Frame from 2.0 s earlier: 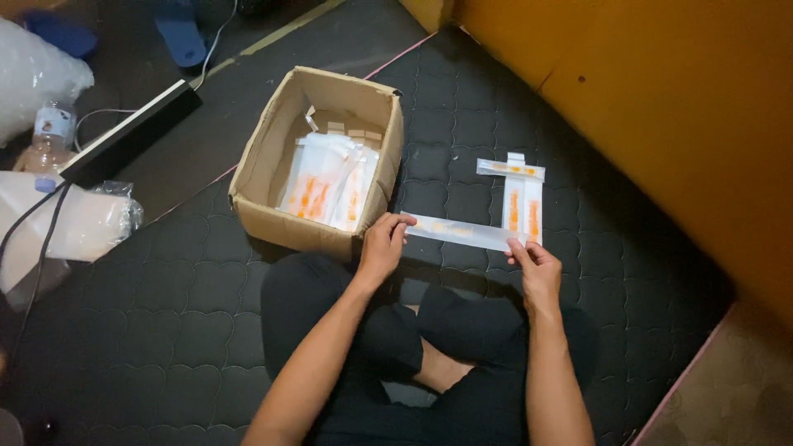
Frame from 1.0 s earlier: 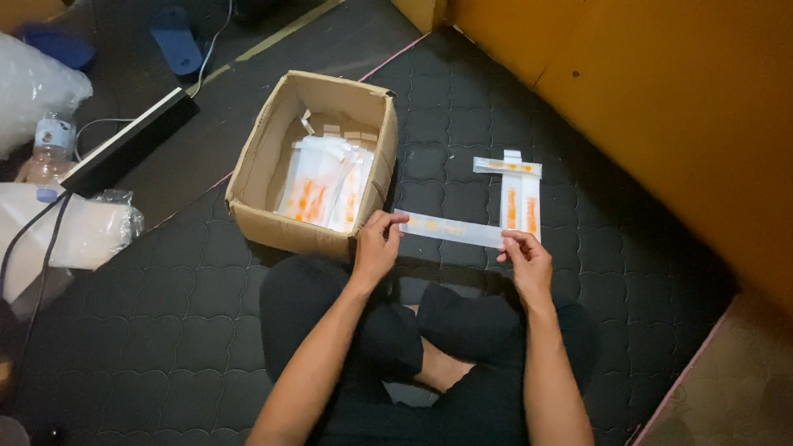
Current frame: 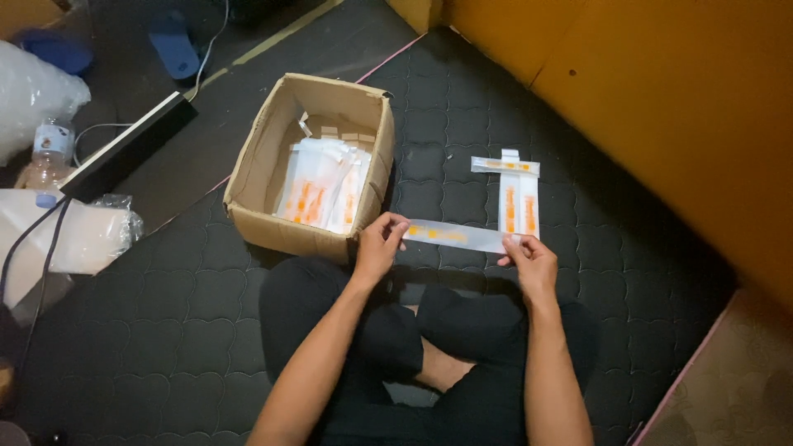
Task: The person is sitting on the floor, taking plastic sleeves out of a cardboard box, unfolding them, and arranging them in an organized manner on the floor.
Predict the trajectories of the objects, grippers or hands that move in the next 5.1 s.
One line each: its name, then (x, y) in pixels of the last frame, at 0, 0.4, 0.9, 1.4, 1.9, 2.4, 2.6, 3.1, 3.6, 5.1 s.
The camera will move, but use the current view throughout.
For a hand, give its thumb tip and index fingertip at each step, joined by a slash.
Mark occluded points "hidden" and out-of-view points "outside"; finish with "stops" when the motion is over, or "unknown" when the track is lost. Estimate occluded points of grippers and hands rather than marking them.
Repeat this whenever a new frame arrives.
translucent plastic sleeve with orange print: (454, 235) (456, 235) (459, 232) (463, 235) (478, 228) (494, 206) (514, 203) (511, 212) (508, 209) (511, 205)
left hand: (404, 225)/(407, 224) (403, 224)/(408, 224) (401, 223)/(408, 222) (406, 225)/(412, 223) (420, 238)/(422, 235) (447, 273)/(445, 257) (445, 267)/(442, 249) (444, 265)/(442, 248) (444, 268)/(443, 250) (445, 264)/(448, 249)
right hand: (505, 241)/(507, 239) (506, 243)/(508, 237) (498, 237)/(498, 236) (436, 231)/(442, 231) (507, 222)/(513, 226) (497, 213)/(496, 211) (514, 204)/(527, 190) (515, 214)/(517, 208) (502, 229)/(512, 215) (502, 234)/(500, 227)

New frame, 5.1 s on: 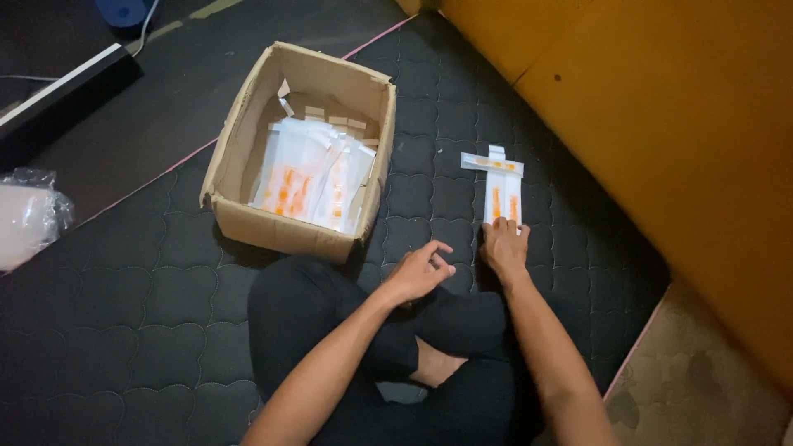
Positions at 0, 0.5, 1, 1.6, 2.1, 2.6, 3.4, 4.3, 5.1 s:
translucent plastic sleeve with orange print: hidden hidden hidden hidden (321, 162) (312, 126) (462, 217) (458, 229) (461, 231)
left hand: (448, 271)/(449, 255) (449, 266)/(451, 250) (329, 100)/(329, 101) (281, 128)/(282, 123) (301, 122)/(299, 102) (300, 100)/(298, 106) (416, 204)/(417, 200) (402, 215)/(413, 214) (408, 221)/(418, 218)
right hand: (488, 237)/(486, 229) (473, 224)/(485, 208) (334, 124)/(338, 109) (303, 161)/(324, 157) (315, 162)/(326, 159) (320, 140)/(323, 138) (509, 225)/(509, 224) (505, 235)/(501, 235) (507, 232)/(506, 238)

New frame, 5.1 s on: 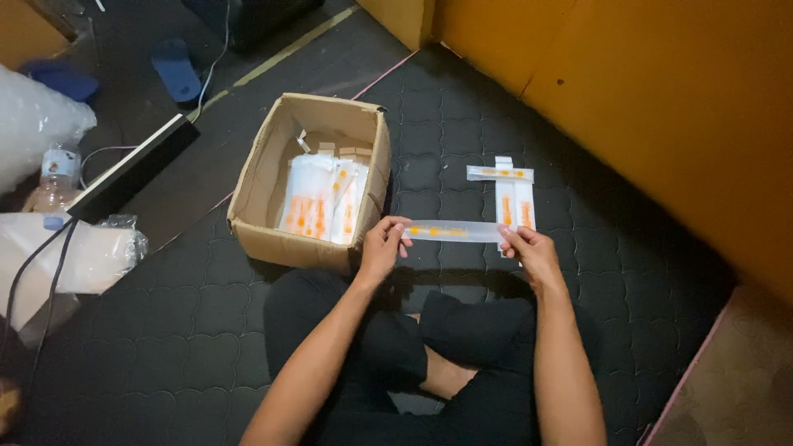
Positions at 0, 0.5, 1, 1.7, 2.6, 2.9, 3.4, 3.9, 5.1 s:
right hand: (502, 229)/(503, 235) (502, 228)/(504, 236) (512, 232)/(511, 232) (505, 238)/(510, 229) (512, 237)/(517, 233) (512, 237)/(516, 234) (419, 232)/(420, 238) (483, 224)/(492, 226) (503, 232)/(505, 236)

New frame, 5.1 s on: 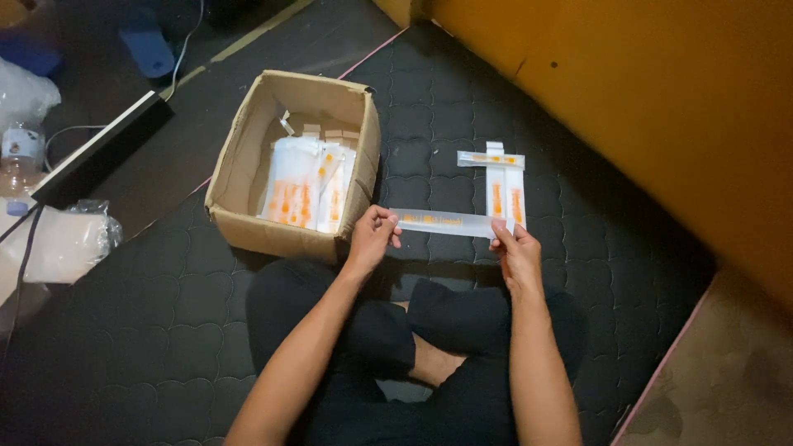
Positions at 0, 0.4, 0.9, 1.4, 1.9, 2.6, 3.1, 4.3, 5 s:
translucent plastic sleeve with orange print: (451, 223) (454, 223) (453, 218) (433, 227) (432, 202) (433, 203) (433, 203) (436, 200) (429, 206)
left hand: (394, 219)/(395, 218) (396, 220)/(398, 219) (431, 268)/(431, 261) (438, 198)/(436, 201) (437, 169)/(436, 171) (435, 171)/(436, 172) (436, 170)/(436, 173) (439, 165)/(438, 164) (430, 164)/(431, 161)
right hand: (495, 222)/(497, 226) (495, 224)/(497, 225) (455, 208)/(453, 211) (432, 231)/(432, 230) (428, 250)/(427, 250) (427, 251)/(426, 251) (427, 249)/(426, 250) (428, 248)/(438, 243) (421, 254)/(426, 237)

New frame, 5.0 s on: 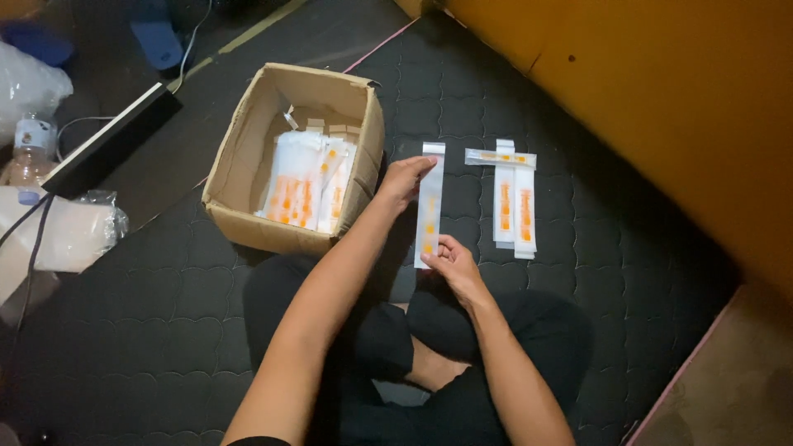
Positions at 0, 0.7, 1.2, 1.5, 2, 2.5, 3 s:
translucent plastic sleeve with orange print: (430, 206) (432, 208) (430, 205) (432, 210) (452, 201) (448, 219) (451, 220)
left hand: (432, 162)/(434, 159) (437, 164)/(441, 162) (443, 157)/(446, 153) (442, 162)/(444, 159) (404, 171)/(400, 171) (395, 214)/(393, 214) (402, 217)/(402, 216)
right hand: (419, 256)/(425, 238) (434, 193)/(418, 197) (420, 260)/(403, 260) (423, 263)/(405, 263) (509, 233)/(501, 230) (508, 220)/(510, 217) (514, 219)/(517, 215)

